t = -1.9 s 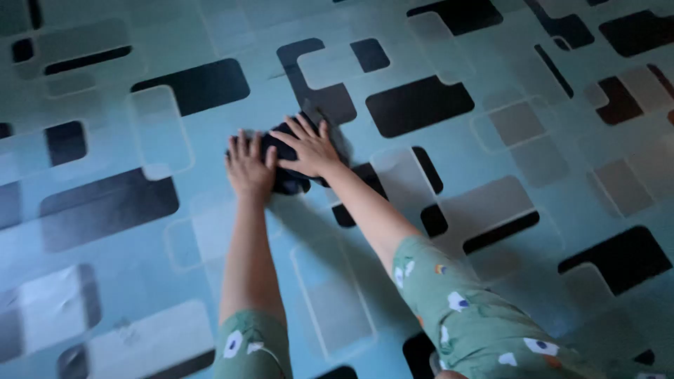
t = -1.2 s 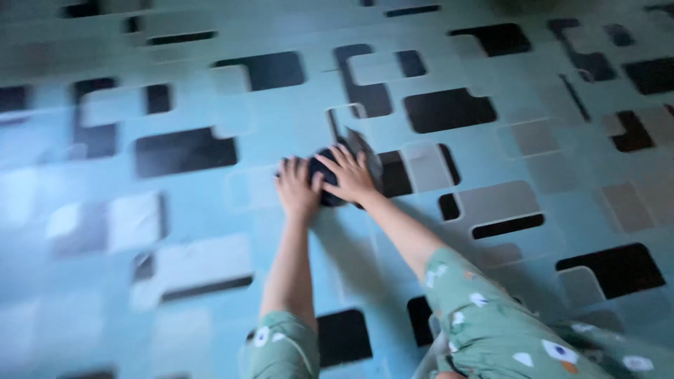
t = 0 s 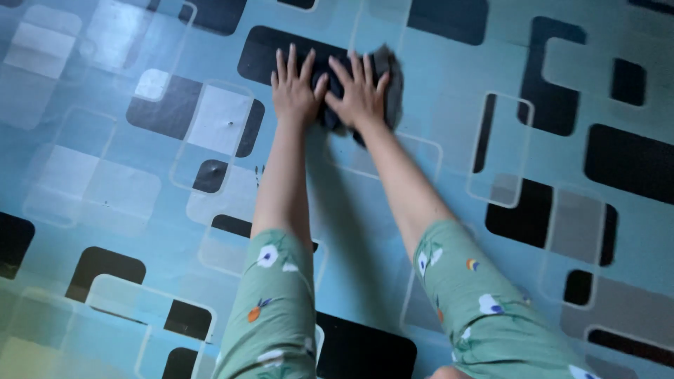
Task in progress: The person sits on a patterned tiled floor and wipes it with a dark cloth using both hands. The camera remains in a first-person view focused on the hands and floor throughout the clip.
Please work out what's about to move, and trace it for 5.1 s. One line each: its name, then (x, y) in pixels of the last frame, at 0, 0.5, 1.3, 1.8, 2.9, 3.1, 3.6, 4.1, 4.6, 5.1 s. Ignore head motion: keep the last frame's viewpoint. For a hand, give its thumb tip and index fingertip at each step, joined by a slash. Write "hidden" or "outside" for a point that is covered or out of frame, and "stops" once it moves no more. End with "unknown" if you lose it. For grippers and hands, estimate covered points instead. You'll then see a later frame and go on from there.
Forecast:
dark navy and gray cloth: (339, 91) (340, 146) (302, 285) (234, 122) (303, 347) (264, 296) (160, 147) (228, 233) (350, 359) (334, 259)
left hand: (327, 76)/(312, 49) (330, 139)/(312, 120) (289, 276)/(261, 255) (218, 111)/(193, 95) (286, 339)/(257, 320) (243, 288)/(215, 276) (134, 139)/(109, 130) (208, 230)/(183, 223) (335, 356)/(312, 327) (317, 249)/(297, 223)
right hand: (325, 93)/(331, 58) (329, 153)/(324, 116) (295, 293)/(280, 259) (222, 128)/(213, 96) (297, 360)/(278, 327) (257, 307)/(237, 276) (143, 156)/(128, 126) (218, 243)/(197, 215) (343, 366)/(333, 331) (322, 262)/(318, 227)

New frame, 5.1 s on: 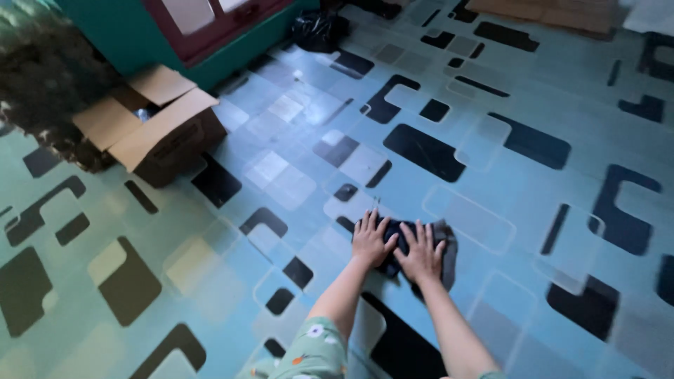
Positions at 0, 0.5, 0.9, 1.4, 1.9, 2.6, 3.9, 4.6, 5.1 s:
dark navy and gray cloth: (405, 251) (404, 166) (404, 203) (415, 325) (436, 273) (453, 163) (442, 268) (459, 197) (456, 335)
left hand: (398, 236)/(388, 218) (400, 154)/(391, 141) (397, 193)/(388, 177) (409, 317)/(399, 287) (428, 261)/(419, 237) (447, 156)/(440, 140) (434, 261)/(428, 238) (453, 191)/(445, 175) (451, 329)/(442, 298)
right hand: (397, 249)/(402, 225) (397, 161)/(403, 146) (397, 203)/(401, 181) (409, 329)/(415, 297) (426, 271)/(433, 246) (446, 163)/(454, 145) (434, 272)/(442, 247) (453, 198)/(459, 176) (451, 341)/(457, 307)

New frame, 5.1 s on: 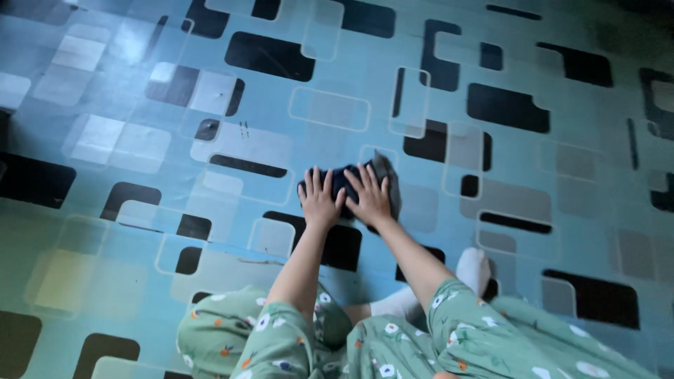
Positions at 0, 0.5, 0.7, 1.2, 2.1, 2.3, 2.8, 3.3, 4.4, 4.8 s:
dark navy and gray cloth: (350, 193) (363, 212) (369, 176) (387, 86) (404, 206) (407, 187) (418, 95) (425, 95) (443, 123) (441, 76)
left hand: (345, 190)/(330, 171) (354, 211)/(341, 193) (365, 171)/(351, 155) (385, 74)/(371, 66) (399, 208)/(387, 188) (400, 186)/(390, 169) (417, 89)/(406, 74) (421, 95)/(421, 82) (439, 119)/(439, 105) (440, 72)/(439, 60)
right hand: (348, 199)/(343, 171) (359, 224)/(357, 197) (368, 183)/(367, 157) (384, 86)/(388, 63) (403, 216)/(406, 186) (406, 195)/(409, 167) (416, 96)/(422, 73) (423, 97)/(428, 74) (442, 121)/(448, 98) (442, 73)/(449, 51)

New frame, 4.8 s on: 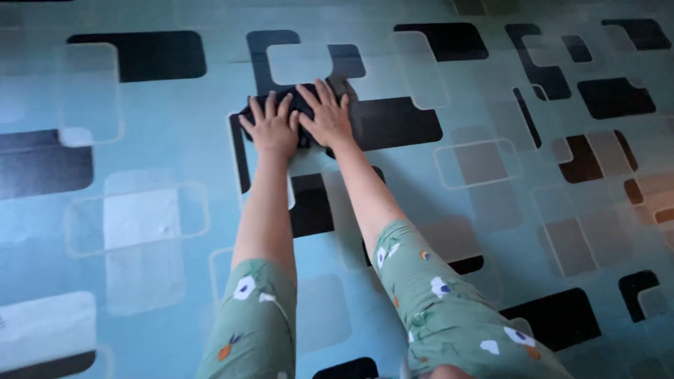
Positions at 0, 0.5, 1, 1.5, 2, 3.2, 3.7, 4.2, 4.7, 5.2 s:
dark navy and gray cloth: (300, 118) (284, 244) (226, 369) (180, 205) (178, 194) (108, 267) (65, 217) outside outside outside
left hand: (296, 114)/(290, 98) (279, 246)/(273, 223) (214, 375)/(208, 348) (166, 203)/(152, 184) (165, 196)/(153, 176) (89, 263)/(57, 254) (48, 212)/(18, 199) outside outside outside
right hand: (299, 114)/(295, 85) (284, 246)/(279, 212) outside/(211, 344) (175, 213)/(168, 178) (172, 202)/(160, 168) (98, 279)/(77, 249) (57, 219)/(18, 192) outside outside/(75, 370) outside

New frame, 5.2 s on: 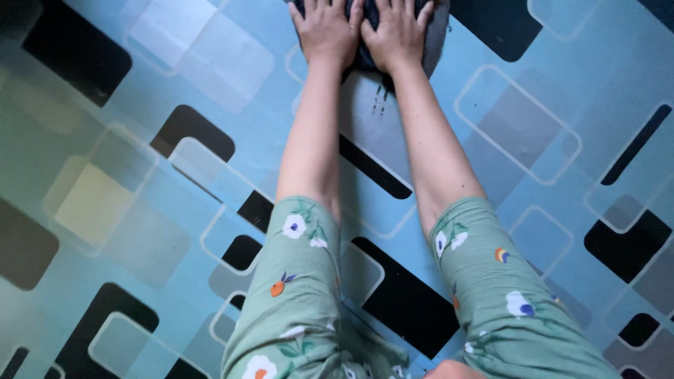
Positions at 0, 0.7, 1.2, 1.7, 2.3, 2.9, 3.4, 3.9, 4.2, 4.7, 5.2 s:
dark navy and gray cloth: (371, 29) (297, 257) (247, 157) (312, 206) (392, 267) (481, 170) (514, 36) (481, 246) (473, 324) (574, 210) (671, 53)
left hand: (361, 4)/outside (284, 253)/(275, 218) (235, 150)/(210, 125) unknown
right hand: (359, 17)/outside (288, 269)/(286, 230) (238, 159)/(230, 121) unknown

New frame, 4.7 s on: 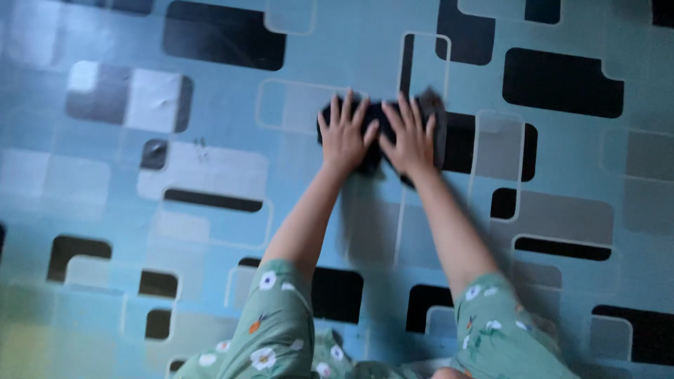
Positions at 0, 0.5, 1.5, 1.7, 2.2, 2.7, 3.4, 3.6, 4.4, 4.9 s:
dark navy and gray cloth: (381, 135) (388, 2) outside outside (394, 17) outside outside outside (365, 54) outside
left hand: (378, 124)/(368, 100) outside outside outside (388, 12)/outside outside outside outside (350, 50)/(337, 34) outside
right hand: (381, 135)/(382, 104) outside (387, 1)/outside (388, 6)/outside (395, 39)/outside outside outside outside (365, 66)/(348, 32) outside

